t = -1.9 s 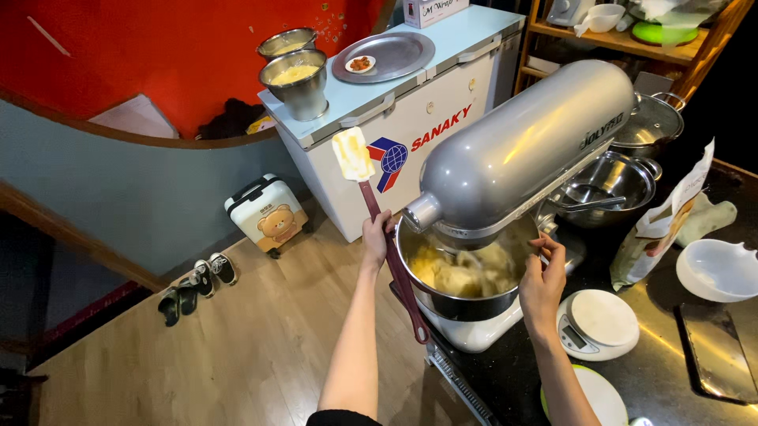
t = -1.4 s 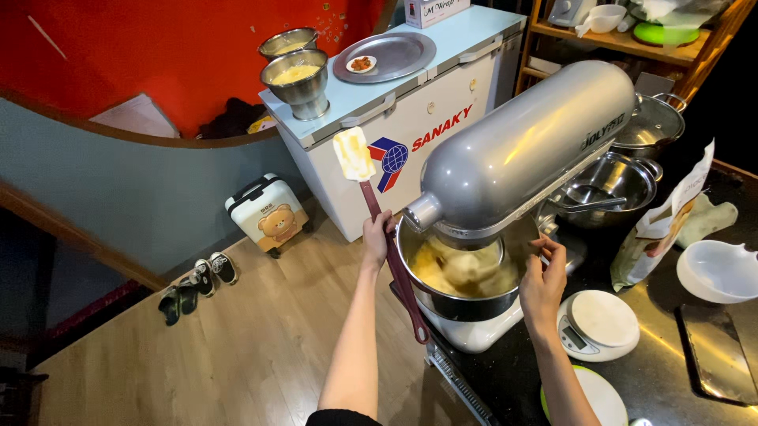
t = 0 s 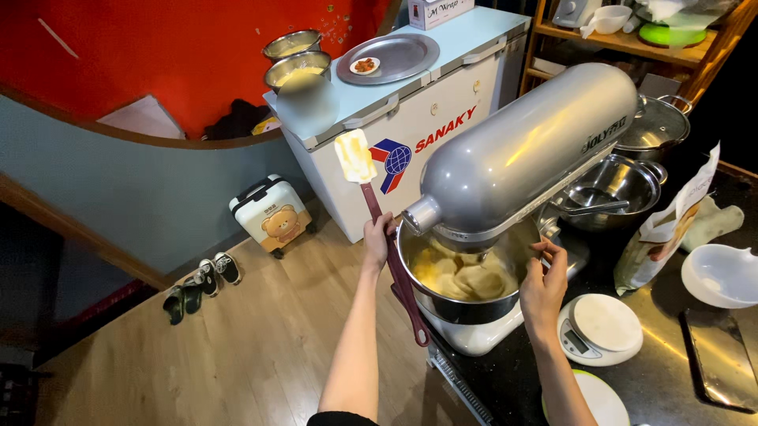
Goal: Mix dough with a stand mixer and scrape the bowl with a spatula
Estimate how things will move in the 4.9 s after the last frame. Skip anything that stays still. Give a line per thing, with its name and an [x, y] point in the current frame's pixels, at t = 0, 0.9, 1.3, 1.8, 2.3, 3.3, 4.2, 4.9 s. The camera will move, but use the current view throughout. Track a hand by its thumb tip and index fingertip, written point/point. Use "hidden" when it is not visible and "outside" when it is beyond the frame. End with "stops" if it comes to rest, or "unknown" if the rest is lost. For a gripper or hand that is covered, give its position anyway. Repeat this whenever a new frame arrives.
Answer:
right hand: [535, 264]/[535, 250] [536, 265]/[537, 250] [536, 264]/[537, 249] [537, 263]/[537, 249] [537, 263]/[537, 249] [537, 263]/[537, 251] [567, 233]/[570, 236] [555, 233]/[564, 227]

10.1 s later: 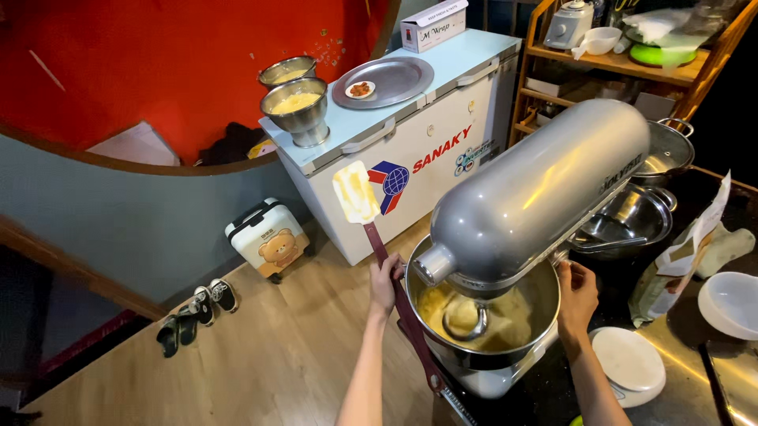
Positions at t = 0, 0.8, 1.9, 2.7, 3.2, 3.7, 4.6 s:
white spatula with maroon handle: [388, 275] [362, 299] [444, 96] [578, 365] [586, 316] [555, 260] [576, 272]
silver stand mixer head: [539, 193] [539, 193] [569, 147] [583, 143] stops
left hand: [398, 253]/[404, 271] [359, 280]/[374, 307] [483, 92]/[497, 141] outside/[592, 406] [402, 245]/[416, 268] stops
right hand: [564, 260]/[574, 263] [646, 247]/[622, 238] [606, 336]/[593, 342] outside [597, 344]/[606, 320] [526, 271]/[522, 268] [536, 279]/[545, 275]

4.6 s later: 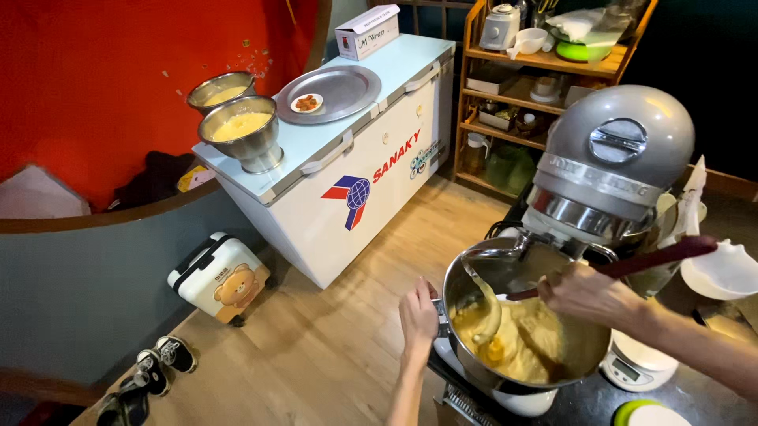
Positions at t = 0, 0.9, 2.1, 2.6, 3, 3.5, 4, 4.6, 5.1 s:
white spatula with maroon handle: [592, 276] [630, 293] [613, 346] [579, 339] [548, 332] [586, 348] [599, 301] [637, 328] [636, 327]
left hand: [420, 279]/[436, 303] [420, 280]/[438, 304] [421, 275]/[442, 294] [420, 277]/[441, 295] [422, 282]/[442, 303] [436, 271]/[443, 287] [516, 237]/[503, 245] [490, 231]/[487, 248] [458, 299]/[447, 279]
right hand: [553, 288]/[562, 282] [597, 302]/[599, 312] [658, 242]/[663, 241] unknown

